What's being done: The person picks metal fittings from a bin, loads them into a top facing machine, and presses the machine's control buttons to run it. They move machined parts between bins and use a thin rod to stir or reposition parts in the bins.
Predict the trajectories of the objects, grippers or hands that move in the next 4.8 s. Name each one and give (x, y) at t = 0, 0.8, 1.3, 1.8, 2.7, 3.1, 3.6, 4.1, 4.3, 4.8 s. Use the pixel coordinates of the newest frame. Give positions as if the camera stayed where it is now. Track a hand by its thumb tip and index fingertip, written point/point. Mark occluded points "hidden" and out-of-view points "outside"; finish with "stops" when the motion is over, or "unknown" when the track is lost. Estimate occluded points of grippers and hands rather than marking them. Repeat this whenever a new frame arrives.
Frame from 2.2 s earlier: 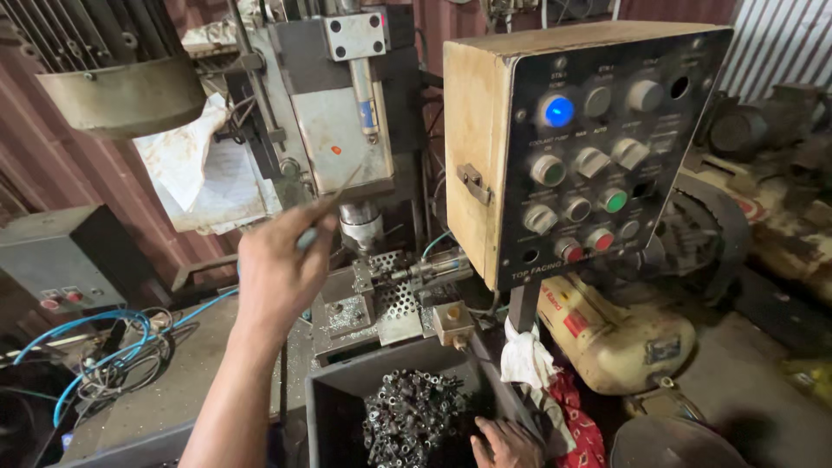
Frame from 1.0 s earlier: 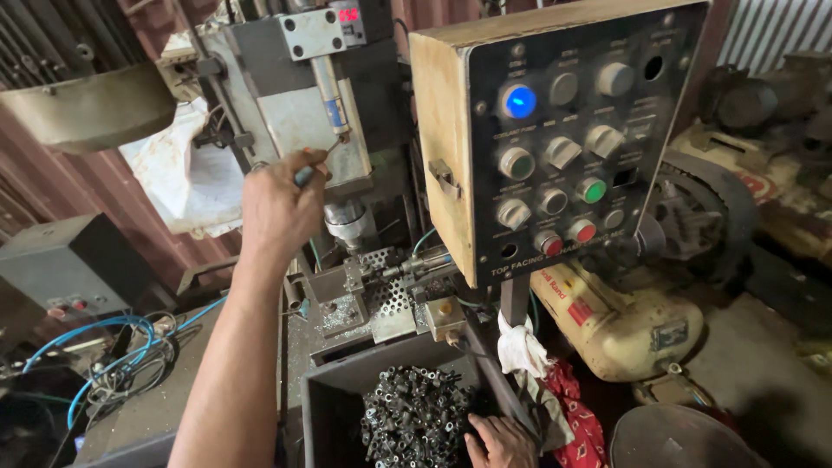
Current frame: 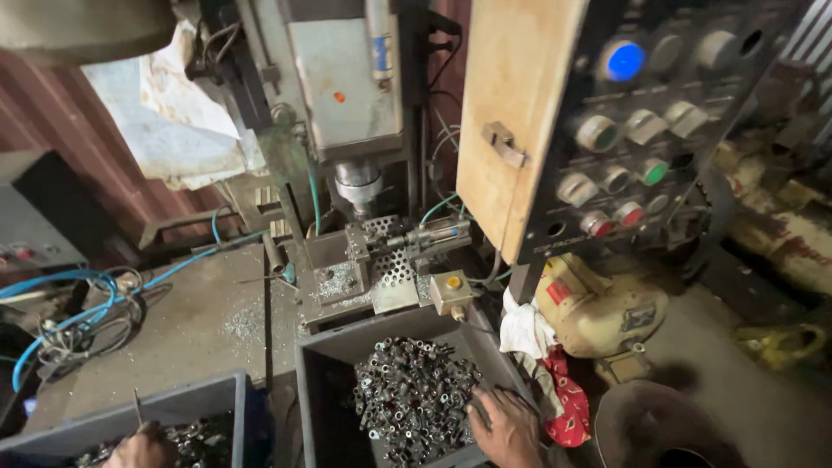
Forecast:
thin metal rod with a teal handle: (140, 424) (146, 456) (280, 421) (379, 428) (328, 288) (336, 383) (345, 384) stops
small dark metal fitting: hidden hidden (444, 408) (417, 436) (480, 405) (469, 408) (420, 341) (384, 276) (386, 276) (395, 290)
left hand: (172, 424)/(164, 413) (196, 450)/(178, 449) (322, 437)/(314, 428) (412, 450)/(403, 443) (347, 303)/(350, 293) (336, 389)/(337, 379) (344, 409)/(344, 384) stops
right hand: (472, 408)/(476, 388) (475, 406)/(480, 391) (439, 414)/(436, 392) (417, 454)/(409, 439) (478, 417)/(476, 401) (471, 421)/(471, 397) (432, 341)/(428, 330) (390, 271)/(391, 270) (388, 267)/(390, 267) (403, 288)/(403, 286)

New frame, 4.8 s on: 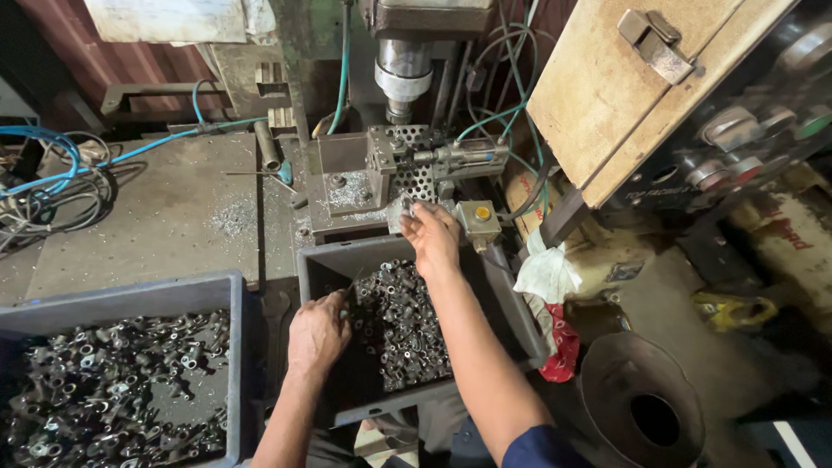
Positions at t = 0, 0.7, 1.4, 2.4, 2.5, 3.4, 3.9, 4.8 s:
small dark metal fitting: (410, 208) (408, 205) (407, 177) stops
right hand: (418, 207)/(419, 206) (420, 207)/(419, 203) (414, 174)/(415, 174) (415, 174)/(418, 174) stops

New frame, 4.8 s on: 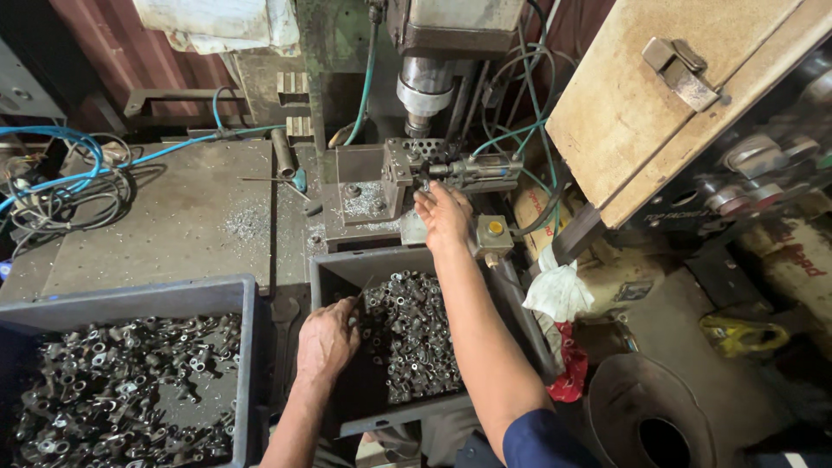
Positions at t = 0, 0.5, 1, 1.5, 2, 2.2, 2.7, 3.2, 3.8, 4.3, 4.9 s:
right hand: (433, 184)/(436, 185) (436, 187)/(438, 187) (435, 179)/(437, 180) (432, 183)/(434, 183) (428, 177)/(429, 178) (426, 178)/(428, 177) (421, 181)/(424, 181) (418, 188)/(421, 183) (419, 195)/(421, 185) (454, 243)/(455, 224) (490, 252)/(493, 239)

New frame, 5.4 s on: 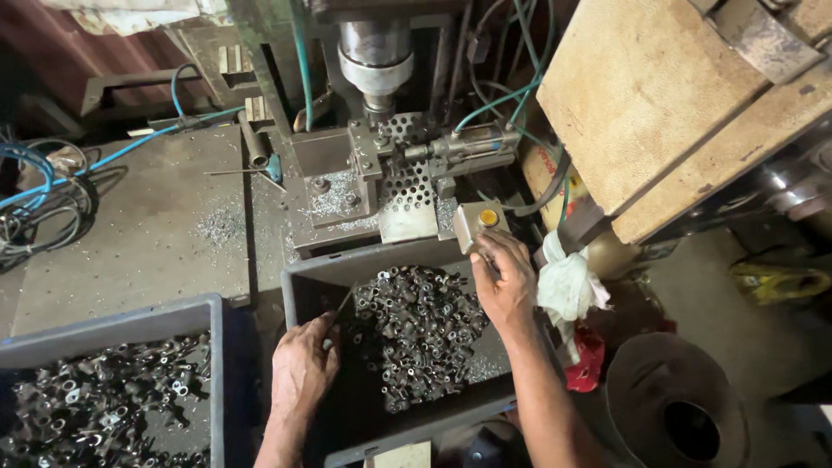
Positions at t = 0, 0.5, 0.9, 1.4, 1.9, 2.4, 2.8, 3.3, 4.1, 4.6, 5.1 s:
right hand: (477, 255)/(481, 237) (473, 261)/(477, 243) (467, 244)/(472, 224) (404, 179)/(410, 158) (401, 171)/(403, 161) (405, 165)/(408, 158) stops

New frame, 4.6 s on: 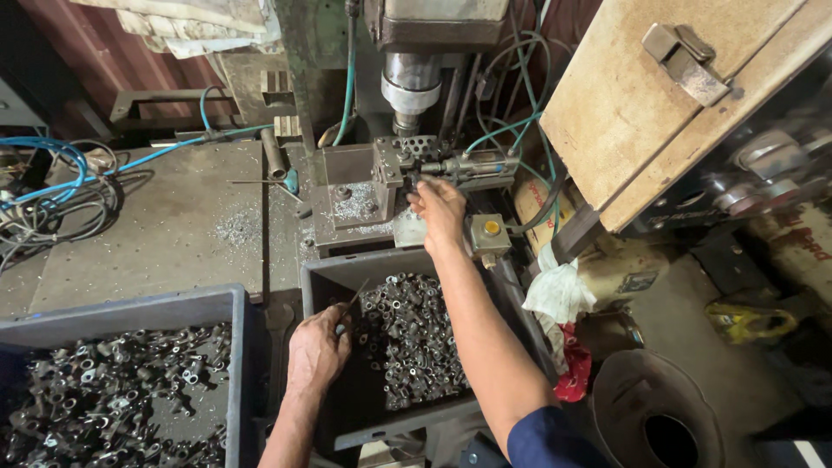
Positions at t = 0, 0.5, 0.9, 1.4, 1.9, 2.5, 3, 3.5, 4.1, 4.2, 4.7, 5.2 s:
thin metal rod with a teal handle: (351, 304) (351, 306) (350, 305) (352, 306) (406, 289) (431, 292) (429, 290) stops
left hand: (345, 329)/(346, 309) (345, 331)/(346, 305) (344, 327)/(345, 306) (347, 329)/(345, 309) (403, 313)/(412, 286) (425, 313)/(432, 301) (423, 311)/(428, 300) (424, 307)/(429, 299) (425, 312)/(427, 297) stops
right hand: (420, 184)/(422, 178) (419, 183)/(420, 175) (418, 181)/(419, 176) (413, 187)/(415, 178) (421, 193)/(422, 186) (436, 194)/(440, 191) (437, 192)/(437, 190) (433, 192)/(433, 190) (434, 192)/(433, 187) (430, 192)/(429, 185) (427, 186)/(427, 181) (419, 188)/(419, 182)

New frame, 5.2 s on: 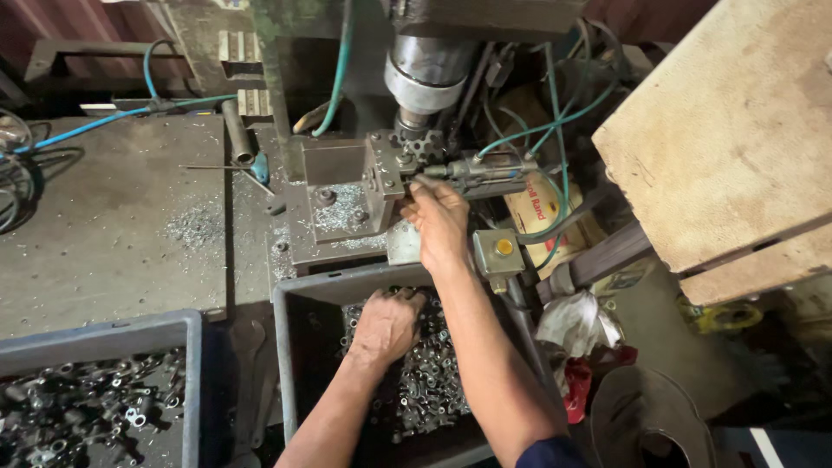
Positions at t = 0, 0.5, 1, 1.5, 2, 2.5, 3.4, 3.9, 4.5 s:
thin metal rod with a teal handle: (415, 299) (420, 296) (416, 292) (370, 401) (362, 389) (361, 386) (365, 398) outside (74, 452)
left hand: (415, 328)/(416, 306) (416, 317)/(421, 303) (412, 310)/(416, 294) (372, 426)/(365, 405) (365, 412)/(359, 400) (366, 416)/(360, 395) (365, 428)/(365, 389) outside outside/(93, 467)
right hand: (414, 186)/(415, 179) (496, 255)/(503, 237) (532, 280)/(542, 246) (641, 397)/(668, 347) (631, 421)/(655, 371) (641, 409)/(669, 363) (712, 422)/(750, 383) (652, 415)/(690, 383) (482, 365)/(487, 340)

